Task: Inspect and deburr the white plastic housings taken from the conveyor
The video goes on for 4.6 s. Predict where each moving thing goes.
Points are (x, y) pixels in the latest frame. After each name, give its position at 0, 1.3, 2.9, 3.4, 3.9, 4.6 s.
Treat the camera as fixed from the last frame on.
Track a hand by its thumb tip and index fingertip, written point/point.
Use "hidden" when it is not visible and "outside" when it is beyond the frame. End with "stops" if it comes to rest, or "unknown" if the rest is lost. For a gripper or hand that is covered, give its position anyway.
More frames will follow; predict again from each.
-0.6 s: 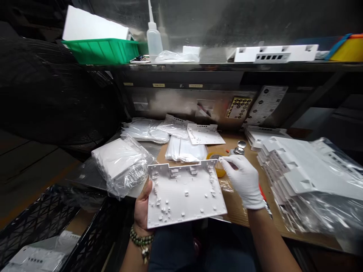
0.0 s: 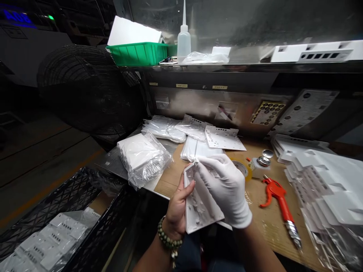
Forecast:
white plastic housing: (200, 200) (195, 184) hidden (215, 204) (225, 204) (237, 203)
clear plastic bag: (203, 150) (203, 150) (209, 153) (216, 154) (208, 151) (229, 158)
small white wiping pad: (196, 160) (249, 172) hidden (238, 168) stops
left hand: (195, 180)/(188, 165) (161, 167)/(181, 160) (205, 150)/(198, 144) (215, 164)/(208, 153) (202, 155)/(209, 154) (225, 163)/(238, 161)
right hand: (199, 165)/(196, 160) (252, 174)/(250, 171) unknown

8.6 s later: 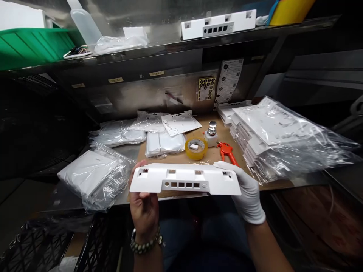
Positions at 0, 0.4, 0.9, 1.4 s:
white plastic housing: (185, 179) (201, 179) (202, 183) (188, 172)
left hand: (141, 190)/(139, 166) (160, 196)/(150, 165) (134, 205)/(147, 166) (152, 201)/(160, 176)
right hand: (219, 178)/(221, 165) (231, 177)/(231, 168) (244, 183)/(237, 172) (232, 168)/(224, 165)

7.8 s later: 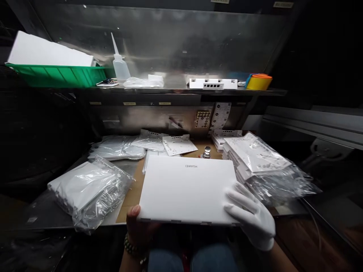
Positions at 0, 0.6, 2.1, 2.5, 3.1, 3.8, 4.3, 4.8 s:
white plastic housing: (188, 190) (189, 192) (189, 200) (192, 201) (187, 192) (186, 194) (186, 196) (196, 197)
right hand: (241, 206)/(226, 208) (221, 193)/(219, 182) (211, 196)/(211, 186) (219, 198)/(215, 189) (224, 193)/(220, 185) (216, 197)/(214, 188) (211, 199)/(212, 193) (213, 202)/(215, 195)

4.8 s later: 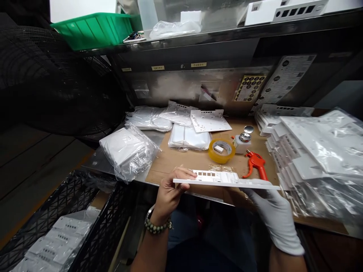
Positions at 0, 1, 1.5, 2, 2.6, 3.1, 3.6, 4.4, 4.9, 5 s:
white plastic housing: (224, 181) (211, 171) (212, 174) (180, 156) (176, 144) (180, 147) (187, 153) (189, 152) (183, 153) (181, 155)
small white wiping pad: (219, 149) (219, 149) (219, 149) (216, 146) (245, 134) (242, 134) (192, 160) (220, 160) (179, 194) (179, 194)
left hand: (187, 181)/(193, 183) (179, 181)/(183, 181) (139, 175)/(165, 163) (158, 163)/(164, 150) (160, 155)/(159, 140) (165, 161)/(165, 146) (175, 164)/(175, 150) (172, 157)/(176, 147) (164, 155)/(174, 144) (163, 156)/(173, 145)
right hand: (244, 191)/(247, 183) (259, 167)/(266, 150) (252, 178)/(256, 174) (218, 146)/(220, 148) (247, 133)/(247, 134) (243, 134)/(243, 135) (193, 166)/(192, 159) (221, 164)/(226, 155) (184, 198)/(180, 192) (184, 198)/(180, 192)

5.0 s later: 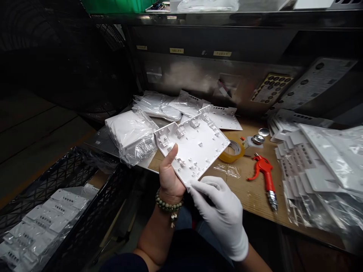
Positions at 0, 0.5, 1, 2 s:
white plastic housing: (193, 147) (191, 148) (194, 146) (192, 172)
small white wiping pad: (189, 185) (183, 186) (200, 174) (256, 140)
left hand: (175, 144)/(186, 135) (175, 143)/(186, 136) (170, 147)/(179, 138) (166, 179)/(169, 175)
right hand: (194, 190)/(190, 183) (196, 189)/(190, 181) (209, 178)/(205, 171) (256, 146)/(259, 138)

